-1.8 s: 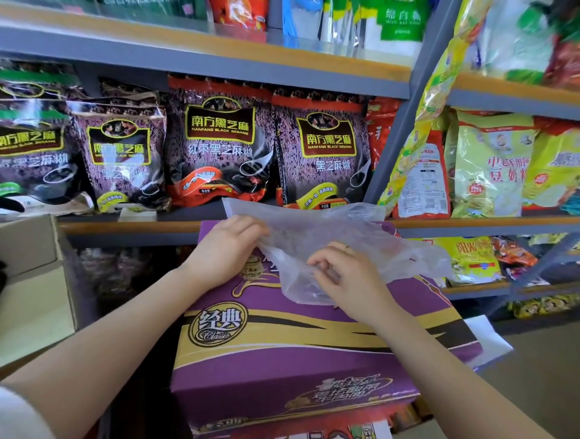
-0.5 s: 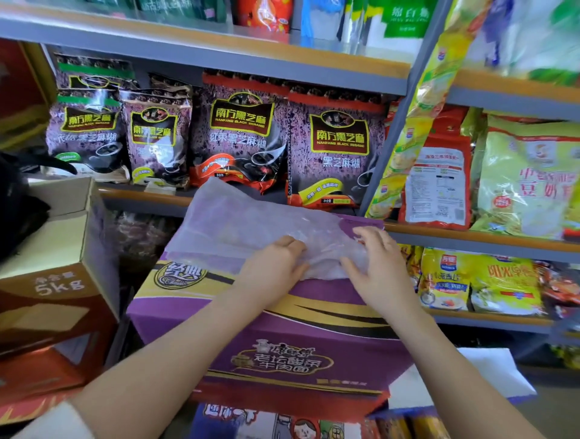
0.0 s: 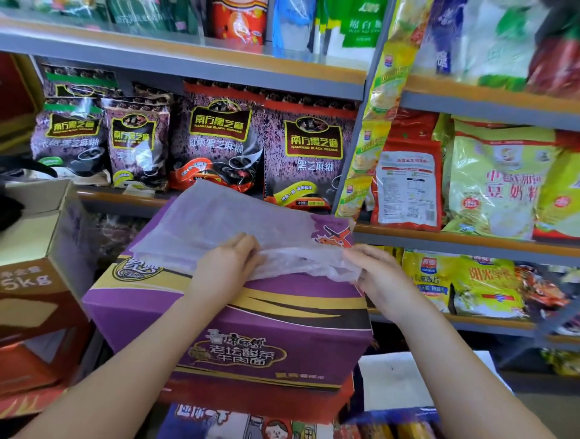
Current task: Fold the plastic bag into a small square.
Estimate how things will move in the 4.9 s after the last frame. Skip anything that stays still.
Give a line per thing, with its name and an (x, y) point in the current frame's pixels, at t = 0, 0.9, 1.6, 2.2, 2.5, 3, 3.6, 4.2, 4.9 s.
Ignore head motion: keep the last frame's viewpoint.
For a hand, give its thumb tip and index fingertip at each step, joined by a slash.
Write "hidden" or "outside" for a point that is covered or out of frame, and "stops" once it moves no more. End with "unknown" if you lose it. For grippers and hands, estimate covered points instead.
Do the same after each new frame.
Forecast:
translucent white plastic bag: (240, 235) (258, 241) (265, 246) (254, 252) (254, 249) (248, 260) (245, 252) (249, 248) (252, 247)
left hand: (263, 252)/(253, 253) (231, 263)/(238, 258) (179, 288)/(199, 265) (222, 279)/(226, 243) (224, 293)/(211, 239) (212, 240)/(208, 212) (205, 302)/(206, 279) (229, 308)/(217, 264) (234, 257)/(223, 264)
right hand: (340, 251)/(338, 257) (388, 261)/(385, 257) (311, 275)/(288, 259) (231, 286)/(231, 257) (299, 265)/(305, 241) (249, 235)/(253, 214) (228, 300)/(231, 265) (295, 273)/(268, 251) (280, 250)/(276, 255)

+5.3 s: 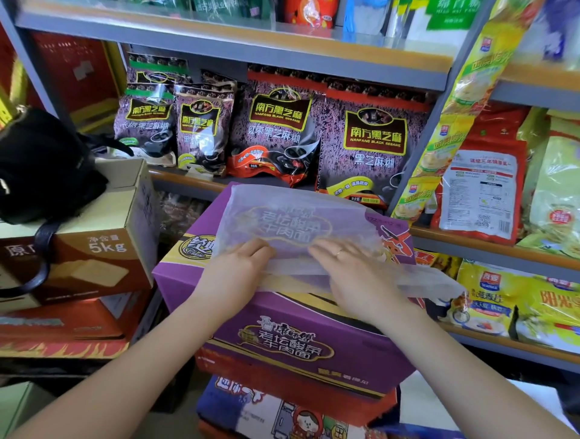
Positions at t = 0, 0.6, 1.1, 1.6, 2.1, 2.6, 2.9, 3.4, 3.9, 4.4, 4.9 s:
translucent white plastic bag: (304, 243) (301, 248) (290, 286) (298, 290) (317, 287) (303, 254) (297, 246) (293, 245) (299, 241) (300, 244) (292, 243)
left hand: (245, 282)/(266, 265) (239, 294)/(235, 275) (218, 313)/(216, 292) (214, 254)/(210, 250) (270, 239)/(262, 235) (250, 217)/(243, 211) (268, 231)/(267, 206) (302, 233)/(286, 200) (327, 263)/(313, 214) (334, 274)/(331, 223) (332, 276)/(317, 218)
right hand: (332, 271)/(306, 243) (361, 275)/(369, 246) (304, 304)/(300, 294) (303, 247)/(316, 256) (308, 244)/(318, 239) (302, 212)/(305, 219) (299, 209)/(303, 214) (299, 213)/(310, 213) (366, 237)/(394, 234) (406, 246)/(413, 245) (334, 241)/(347, 218)

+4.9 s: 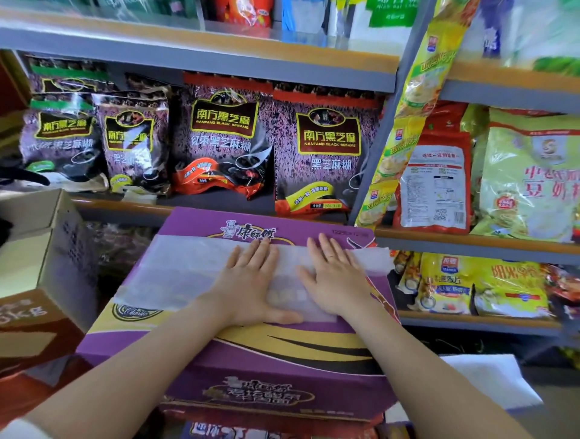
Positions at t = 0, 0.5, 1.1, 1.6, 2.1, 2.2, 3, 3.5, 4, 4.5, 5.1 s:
translucent white plastic bag: (254, 276) (245, 276) (246, 277) (245, 281) (307, 328) (315, 325) (273, 286) (272, 290) (265, 290) stops
left hand: (301, 320)/(278, 242) (258, 309)/(243, 233) (181, 294)/(182, 233) (296, 355)/(295, 287) (301, 363)/(314, 342) (294, 352)/(311, 345) (247, 294)/(259, 252) (284, 331)/(281, 249) (282, 330)/(268, 244) (259, 340)/(243, 309) (254, 333)/(243, 304)
right hand: (299, 264)/(310, 235) (256, 252)/(270, 227) (296, 260)/(314, 238) (314, 272)/(344, 275) (363, 324)/(353, 337) (361, 324)/(350, 327) (306, 260)/(317, 284) (308, 263)/(314, 274) (279, 274)/(284, 243) (266, 270)/(269, 233) (253, 251)/(254, 215)

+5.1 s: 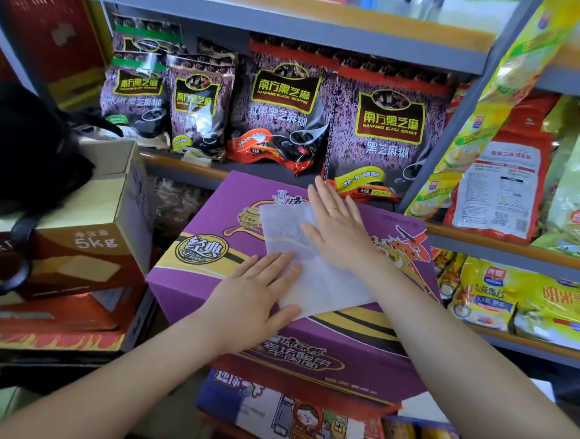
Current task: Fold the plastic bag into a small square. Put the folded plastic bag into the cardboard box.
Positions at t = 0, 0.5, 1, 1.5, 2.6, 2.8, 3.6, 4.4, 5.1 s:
translucent white plastic bag: (310, 261) (314, 257) (318, 251) (322, 261) (308, 255) (302, 255) (310, 267) outside (458, 405)
left hand: (299, 294)/(287, 268) (301, 307)/(293, 269) (301, 288)/(296, 268) (288, 252)/(273, 253) (310, 275)/(284, 251) (301, 269)/(295, 223) (298, 307)/(318, 236) outside/(572, 426) (435, 380)/(428, 378)
right hand: (303, 221)/(309, 187) (355, 299)/(333, 265) (355, 257)/(352, 258) (357, 243)/(367, 263) (304, 245)/(306, 225) (318, 249)/(319, 217) (329, 275)/(324, 247) outside (473, 397)/(476, 405)

